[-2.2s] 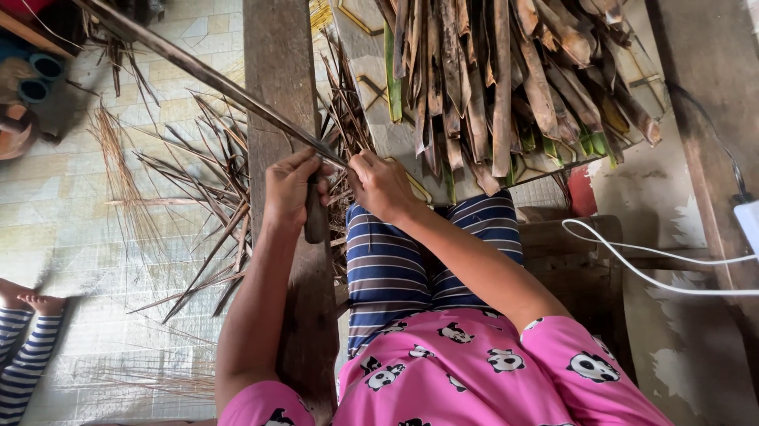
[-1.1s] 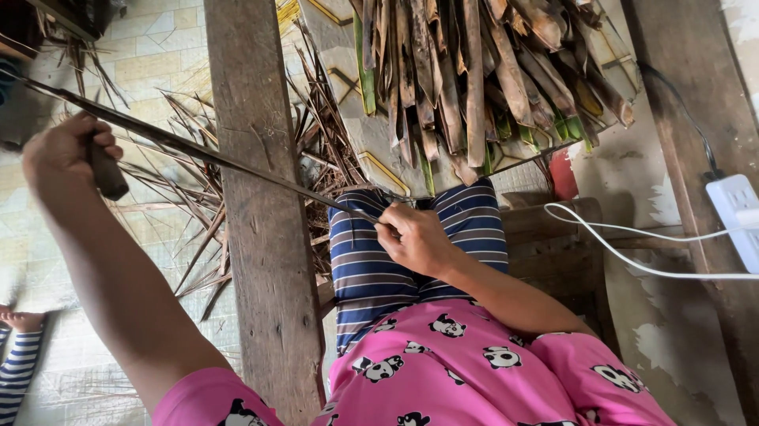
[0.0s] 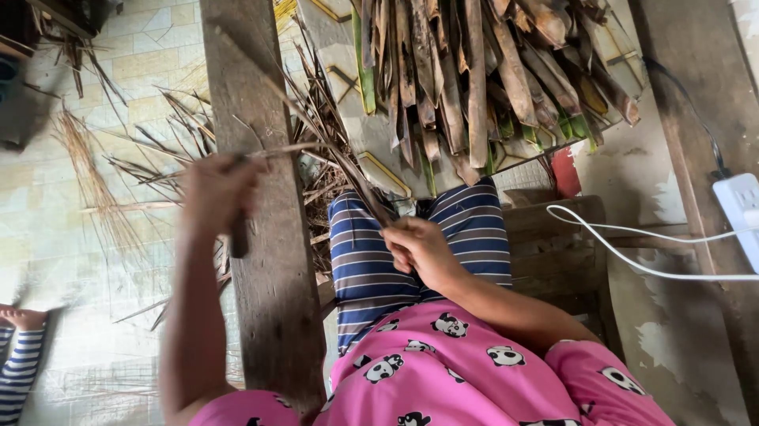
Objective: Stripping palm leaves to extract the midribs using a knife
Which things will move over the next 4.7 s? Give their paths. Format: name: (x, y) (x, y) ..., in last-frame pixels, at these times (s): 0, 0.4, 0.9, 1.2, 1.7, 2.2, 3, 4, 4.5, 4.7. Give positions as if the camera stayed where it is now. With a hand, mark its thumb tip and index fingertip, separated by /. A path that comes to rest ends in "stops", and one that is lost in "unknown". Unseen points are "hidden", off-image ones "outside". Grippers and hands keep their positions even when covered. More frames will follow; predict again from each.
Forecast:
small knife with dark handle: (238, 213) (301, 187) (296, 186) (297, 183) (233, 167) (155, 146) (325, 167) (329, 159) stops
dark dried palm leaf: (314, 130) (310, 109) (298, 125) (300, 126) (256, 161) (239, 160) hidden hidden hidden hidden
long tan palm leaf with midrib: (477, 73) (477, 73) (477, 73) (477, 73) (477, 73) (477, 73) (477, 73) (477, 73) (488, 42) (512, 41)
left hand: (256, 160)/(253, 173) (320, 157)/(316, 178) (317, 157)/(314, 163) (317, 158)/(315, 164) (242, 136)/(237, 140) (156, 112)/(155, 118) (332, 128)/(342, 129) (329, 128)/(345, 135) stops
right hand: (385, 232)/(392, 241) (346, 203)/(350, 210) (328, 182)/(331, 193) (329, 180)/(330, 190) (331, 199)/(331, 204) (350, 211)/(347, 210) (564, 27)/(553, 26) (478, 97)/(501, 104) (489, 120)/(506, 72) (521, 110)/(522, 70)

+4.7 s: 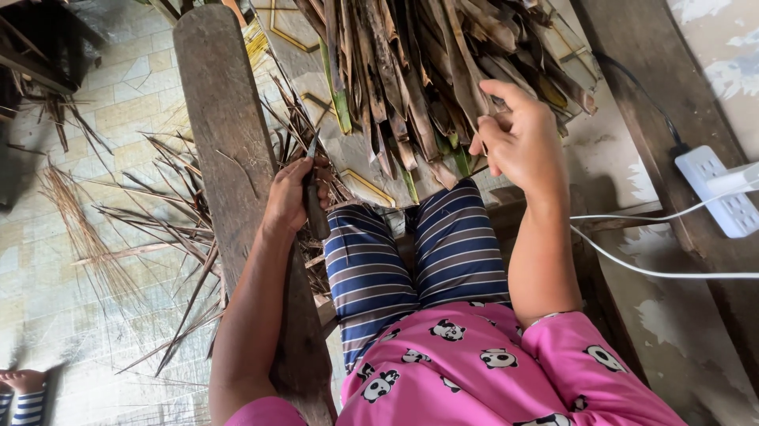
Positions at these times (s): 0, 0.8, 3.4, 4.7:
small knife with dark handle: (312, 187) (274, 176) (262, 172) (253, 178)
long tan palm leaf with midrib: (465, 59) (239, 85) hidden (125, 110)
left hand: (310, 158)/(325, 164) (246, 152)/(271, 142) (251, 156)/(263, 146) (261, 151)/(263, 167)
right hand: (482, 121)/(477, 85) (345, 187)/(310, 152) unknown

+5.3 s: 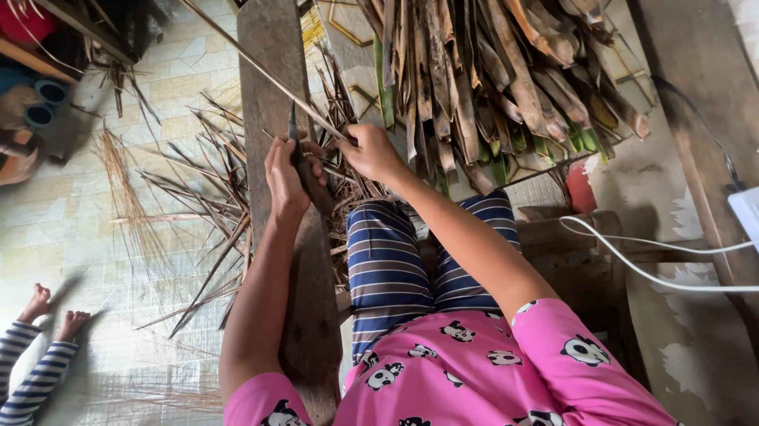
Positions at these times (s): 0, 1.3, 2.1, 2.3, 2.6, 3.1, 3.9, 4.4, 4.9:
small knife with dark handle: (302, 163) (313, 172) (322, 178) (322, 180) (324, 184) (323, 185) (326, 186) (302, 172) (273, 146)
long tan palm leaf with midrib: (267, 73) (313, 93) (320, 70) (321, 73) (308, 71) (261, 84) (290, 99) (296, 116) (301, 132)
left hand: (290, 142)/(302, 136) (311, 149)/(318, 134) (324, 155)/(335, 144) (326, 155)/(338, 147) (327, 157)/(340, 148) (329, 157)/(335, 144) (336, 157)/(342, 151) (308, 145)/(310, 139) (274, 122)/(276, 113)
right hand: (340, 144)/(353, 158) (351, 145)/(360, 153) (354, 130)/(349, 142) (354, 130)/(352, 141) (352, 136)/(355, 143) (351, 151)/(353, 153) (375, 182)/(376, 183) (387, 210)/(390, 210) (432, 250)/(439, 252)

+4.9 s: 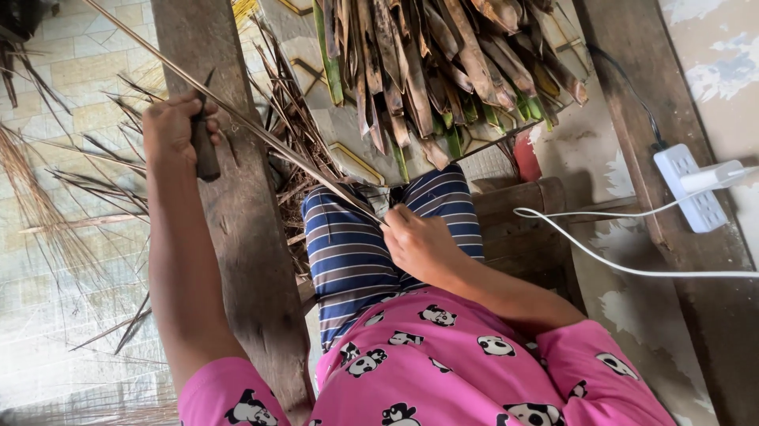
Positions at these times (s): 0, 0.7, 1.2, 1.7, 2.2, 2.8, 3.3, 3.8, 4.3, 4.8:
small knife with dark handle: (203, 130) (158, 113) (118, 95) (63, 87) (45, 117) (273, 166) (227, 182) (166, 177) (180, 171) (259, 180)
long tan palm leaf with midrib: (231, 112) (259, 143) (262, 149) (281, 175) (287, 167) (238, 101) (191, 73) (116, 143) (122, 143) (191, 76)
left hand: (200, 102)/(201, 92) (154, 90)/(153, 82) (113, 72)/(118, 65) (57, 52)/(56, 55) (29, 60)/(60, 71) (302, 160)/(288, 183) (231, 145)/(236, 156) (145, 146)/(154, 140) (159, 139)/(167, 135) (254, 146)/(262, 146)
right hand: (386, 230)/(393, 232) (471, 288)/(477, 294) (514, 321)/(514, 318) (544, 330)/(544, 338) (504, 323)/(511, 330) (359, 240)/(358, 246) (266, 179)/(271, 196) (246, 118)/(250, 144) (262, 109)/(273, 117) (273, 97)/(254, 115)

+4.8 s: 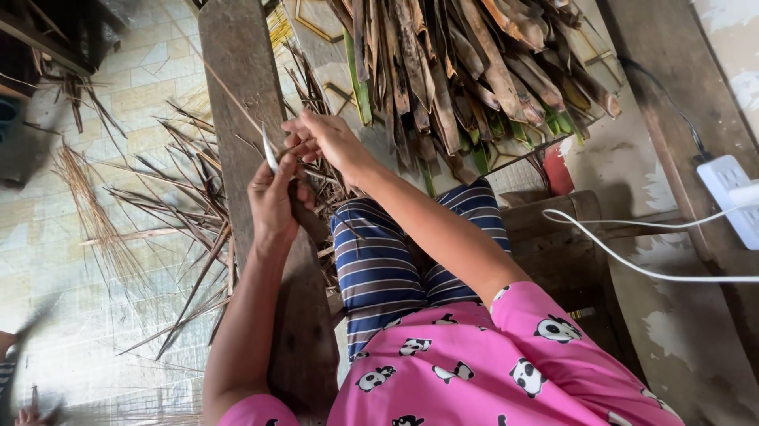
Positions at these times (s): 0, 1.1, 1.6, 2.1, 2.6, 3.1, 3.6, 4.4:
small knife with dark handle: (288, 189) (260, 193) (301, 199) (279, 191) (294, 191) (304, 204) (313, 205) (313, 202)
long tan palm leaf with midrib: (231, 97) (288, 178) (244, 134) (261, 154) (242, 120) (255, 122) (263, 112) (259, 120)
left hand: (285, 158)/(291, 158) (258, 154)/(259, 162) (320, 172)/(326, 170) (290, 162)/(291, 164) (286, 155)/(298, 148) (305, 167)/(308, 144) (314, 169)/(316, 147) (312, 165)/(315, 154)
right hand: (302, 114)/(285, 130) (508, 298)/(520, 301) (352, 204)/(346, 190) (360, 213)/(367, 215) (321, 163)/(320, 166) (318, 153)/(315, 152) (322, 157)/(320, 158) (322, 152)/(331, 163)

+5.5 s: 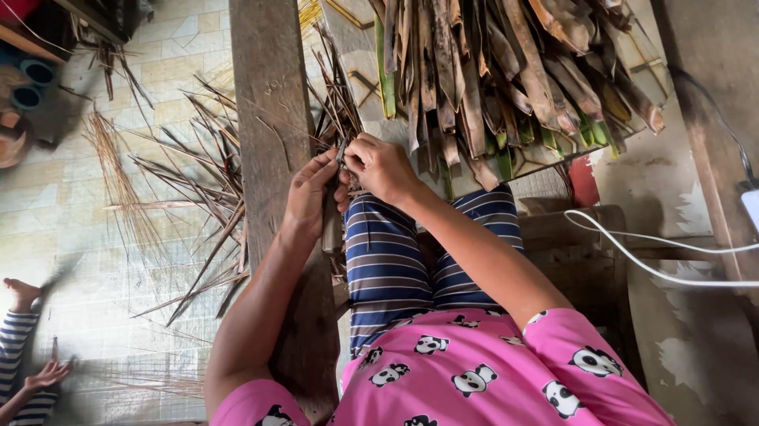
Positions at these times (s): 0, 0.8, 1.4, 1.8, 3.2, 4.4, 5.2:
small knife with dark handle: (332, 201) (332, 200) (292, 185) (234, 146) (327, 200) (171, 140) (329, 192)
long tan palm leaf with midrib: (273, 118) (277, 115) (271, 120) (263, 108) (269, 127) (244, 117) (270, 125)
left hand: (334, 162)/(337, 153) (336, 160)/(338, 153) (286, 141)/(287, 135) (231, 101)/(234, 94) (332, 163)/(336, 151) (153, 94)/(156, 75) (337, 157)/(339, 152)

